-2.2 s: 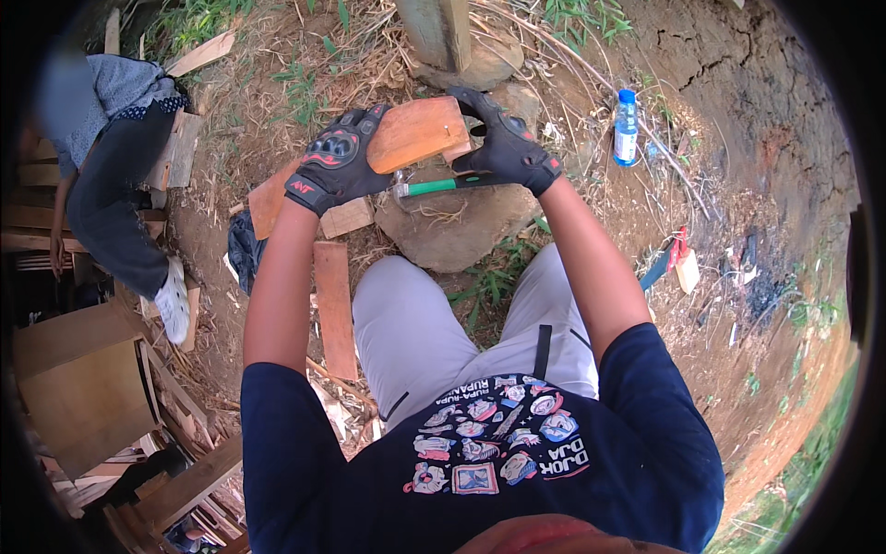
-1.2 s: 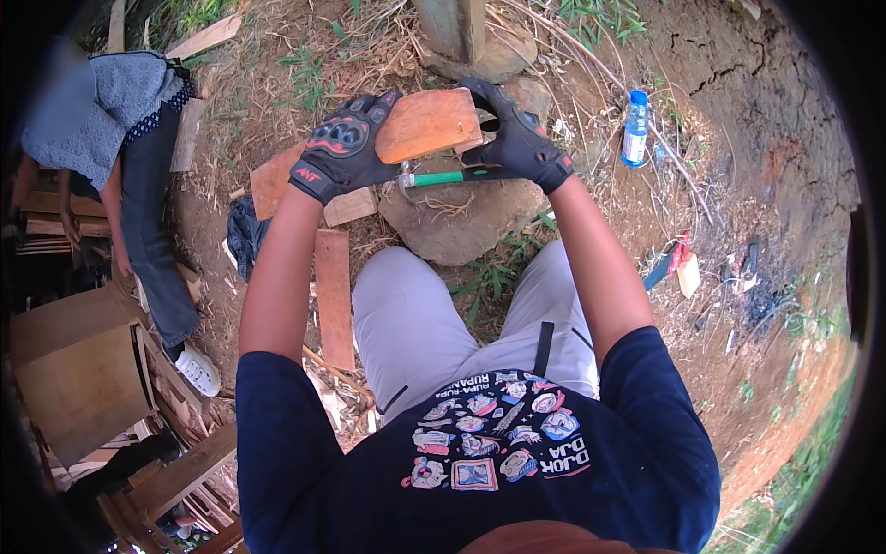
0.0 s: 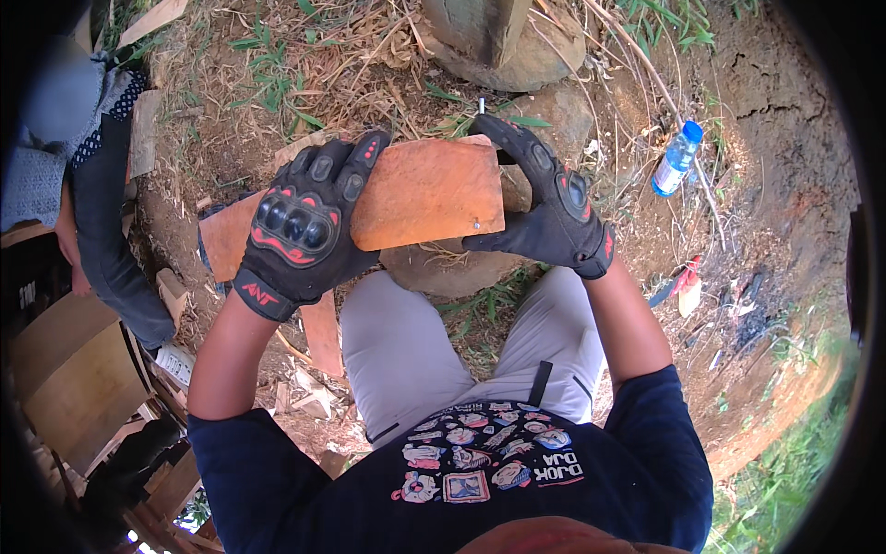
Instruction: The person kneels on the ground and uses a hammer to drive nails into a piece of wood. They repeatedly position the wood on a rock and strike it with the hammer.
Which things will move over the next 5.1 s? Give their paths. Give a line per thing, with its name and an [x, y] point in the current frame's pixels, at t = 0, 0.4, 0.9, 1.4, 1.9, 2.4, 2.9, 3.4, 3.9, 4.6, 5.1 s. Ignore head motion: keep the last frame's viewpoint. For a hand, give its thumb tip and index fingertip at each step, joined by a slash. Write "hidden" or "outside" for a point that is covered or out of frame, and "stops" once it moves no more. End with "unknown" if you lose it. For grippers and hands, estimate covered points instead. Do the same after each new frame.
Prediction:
reddish-brown wooden plank: [388, 198] [389, 202] [390, 203] [390, 205] [390, 204] [389, 204] [389, 194] [395, 178] [401, 162] [410, 161] hidden
small wooden block: [479, 141] [477, 145] [477, 144] [478, 142] [480, 140] [481, 136] [480, 204] stops
green-handled claw hammer: [454, 227] [454, 227] [454, 227] [454, 227] [454, 227] [454, 227] [454, 227] [447, 236] [567, 409] [526, 456] [525, 492]
left hand: [362, 239]/[380, 138] [367, 240]/[380, 142] [367, 241]/[380, 146] [368, 241]/[377, 147] [370, 246]/[376, 149] [374, 236]/[376, 148] [371, 227]/[374, 139] [381, 212]/[380, 125] [382, 202]/[380, 111] [388, 201]/[389, 110] unknown
right hand: [469, 240]/[482, 124] [451, 251]/[479, 132] [451, 250]/[481, 131] [454, 243]/[475, 131] [457, 240]/[482, 129] [459, 242]/[482, 126] [527, 244]/[537, 199] [506, 254]/[497, 225] [589, 387]/[600, 344] [579, 388]/[592, 349] [569, 410]/[589, 371]

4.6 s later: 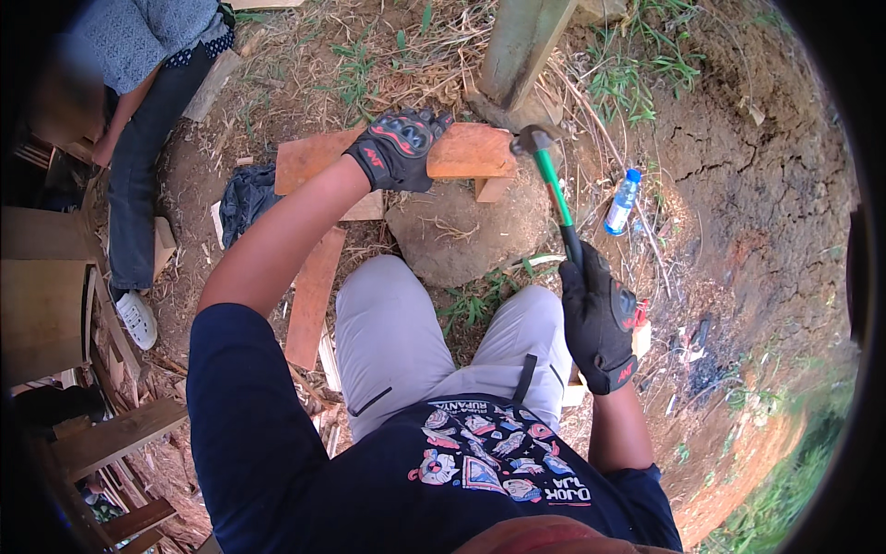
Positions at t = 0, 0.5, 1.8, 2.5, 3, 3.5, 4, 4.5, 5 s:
green-handled claw hammer: [563, 215] [575, 206] [579, 207] [574, 212] [603, 211] [539, 159] [533, 157] [547, 115] [511, 121]
right hand: [573, 267]/[576, 240] [570, 276]/[578, 244] [577, 268]/[583, 232] [582, 272]/[591, 233] [586, 269]/[597, 231] [554, 199]/[555, 178] [548, 199]/[551, 183] [534, 158]/[543, 172] [509, 173]/[506, 139]

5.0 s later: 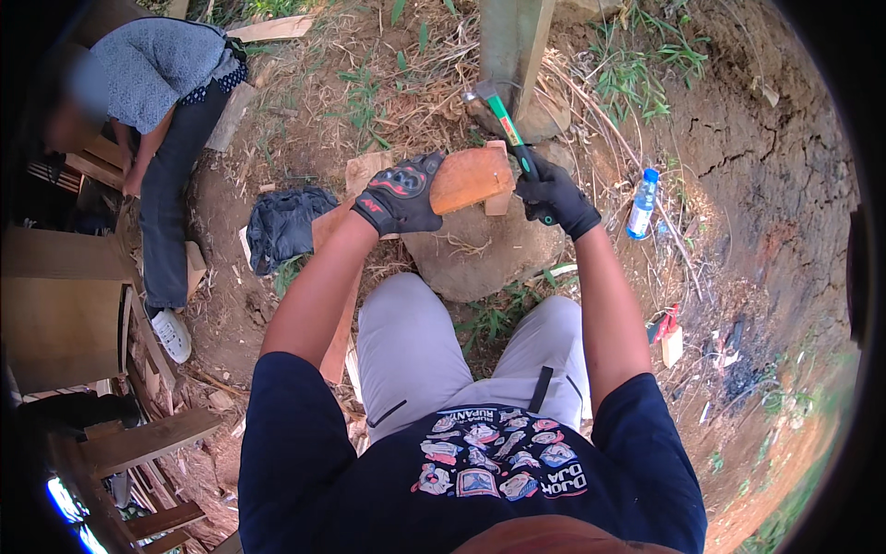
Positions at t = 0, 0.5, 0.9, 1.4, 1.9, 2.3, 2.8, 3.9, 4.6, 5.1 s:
reddish-brown wooden plank: [450, 181] [448, 183] [440, 172] [453, 177] [456, 172] [460, 173] [461, 171] [415, 195] [360, 252] [433, 213]
small wooden block: [497, 198] [499, 204] [494, 191] [497, 201] [497, 201] [497, 201] [497, 201] [481, 200] [480, 200] [497, 223]
green-handled claw hammer: [514, 136] [509, 141] [501, 144] [572, 188] [588, 189] [604, 195] [550, 214] [488, 167] stops
left hand: [435, 219]/[437, 156] [429, 216]/[435, 157] [424, 205]/[421, 145] [429, 210]/[428, 160] [432, 207]/[432, 156] [435, 208]/[433, 160] [435, 207]/[434, 157] [415, 235]/[404, 184] [380, 274]/[378, 219] [418, 246]/[418, 180]
right hand: [514, 189]/[512, 154] [492, 205]/[496, 153] [488, 204]/[497, 152] [578, 235]/[578, 202] [583, 256]/[587, 213] [586, 256]/[593, 216] [562, 264]/[565, 220] [477, 222]/[500, 163] [465, 226]/[486, 169] [468, 236]/[488, 181]

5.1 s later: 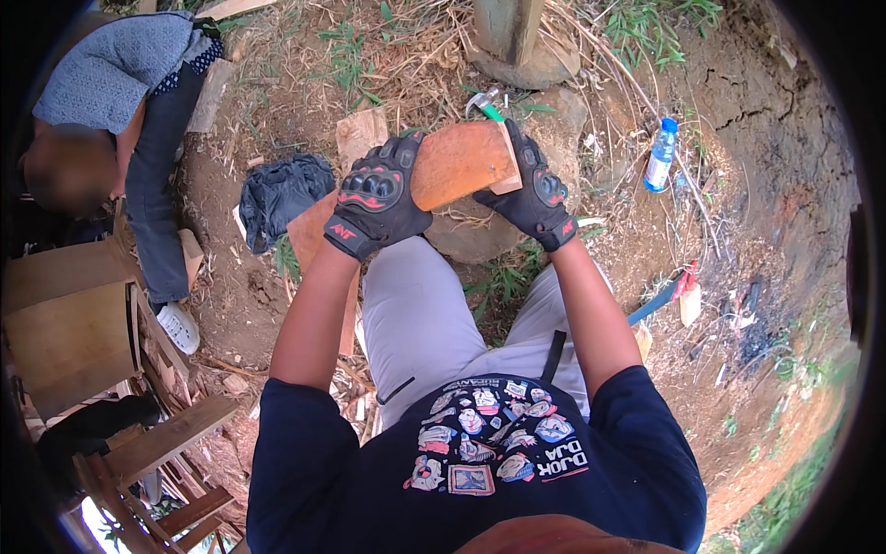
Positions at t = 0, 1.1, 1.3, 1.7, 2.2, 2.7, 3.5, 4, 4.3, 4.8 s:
small wooden block: [508, 176] [518, 186] [519, 185] [520, 186] [511, 157] [501, 128] [508, 129] [515, 126] [516, 129] [517, 134]
left hand: [421, 206]/[416, 133] [428, 196]/[431, 129] [425, 198]/[432, 127] [429, 196]/[434, 126] [428, 201]/[434, 129] [424, 203]/[434, 129] [431, 197]/[439, 128] stops
right hand: [476, 190]/[495, 129] [480, 184]/[491, 133] [480, 185]/[493, 129] [480, 191]/[497, 128] [478, 208]/[506, 112] [502, 218]/[508, 121] [502, 213]/[515, 122] [507, 209]/[519, 120] unknown

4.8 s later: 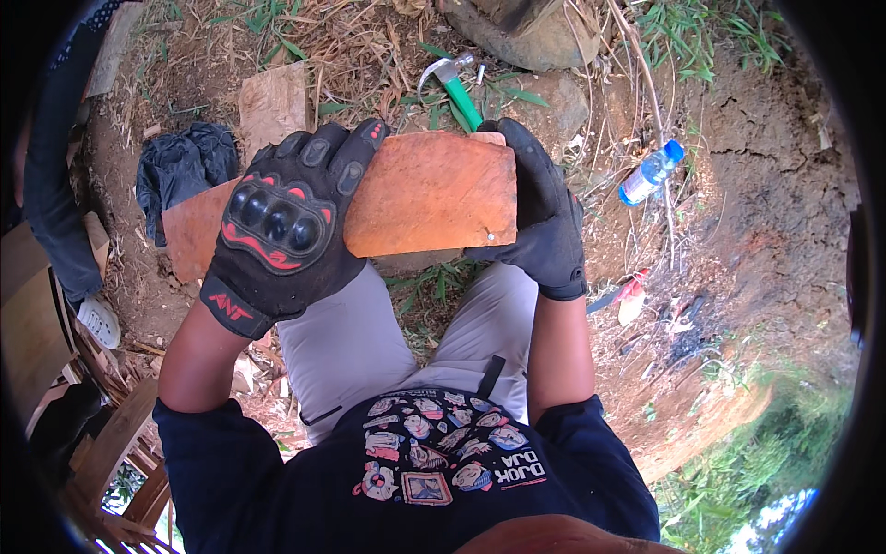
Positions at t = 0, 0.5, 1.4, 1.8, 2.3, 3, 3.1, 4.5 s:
reddish-brown wooden plank: [383, 195] [386, 194] [389, 172] [397, 170] [401, 156] [429, 191] [428, 191] [407, 200]
small wooden block: [489, 137] [492, 136] [481, 229] stops
green-handled claw hammer: [465, 107] [465, 107] [465, 107] [458, 85] [667, 248] [606, 331] [604, 336] [557, 377]
left hand: [354, 234]/[377, 130] [353, 227]/[381, 126] [352, 215]/[365, 114] [366, 212]/[383, 114] [360, 212]/[384, 103] [404, 241]/[391, 152] [405, 242]/[389, 153] [392, 234]/[375, 175]
right hand: [457, 252]/[498, 127] [459, 250]/[503, 127] [511, 213]/[533, 157] [514, 179]/[521, 150] [653, 317]/[641, 289] [610, 376]/[618, 345] [609, 377]/[617, 347] [569, 407]/[588, 377]

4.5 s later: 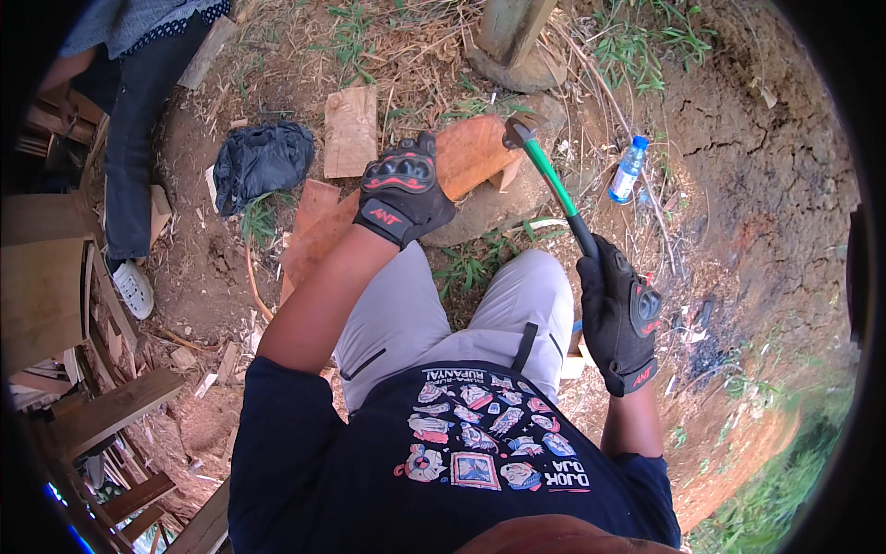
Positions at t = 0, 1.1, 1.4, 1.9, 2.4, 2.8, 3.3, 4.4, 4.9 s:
reddish-brown wooden plank: [450, 162] [455, 163] [447, 160] [416, 165] [431, 162] [445, 155] [457, 151] [459, 152] [473, 158]
small wooden block: [505, 175] [505, 175] [505, 175] [505, 175] [507, 166] [504, 178] [506, 181] [502, 192] [502, 192]
green-handled claw hammer: [562, 198] [563, 199] [607, 166] [504, 140] [485, 117] [485, 117] [485, 117] [561, 163] [584, 257]
left hand: [439, 185]/[429, 146] [433, 192]/[428, 147] [433, 199]/[427, 141] [401, 194]/[404, 130] [411, 194]/[418, 127] [418, 176]/[436, 113] [426, 175]/[449, 112] [419, 172]/[451, 110] [431, 173]/[475, 113]
right hand: [588, 267]/[594, 242] [586, 265]/[591, 246] [602, 232]/[597, 219] [514, 185]/[528, 146] [468, 199]/[489, 124] [475, 193]/[495, 123] [480, 192]/[502, 126] [560, 200]/[562, 184] [576, 300]/[591, 267]

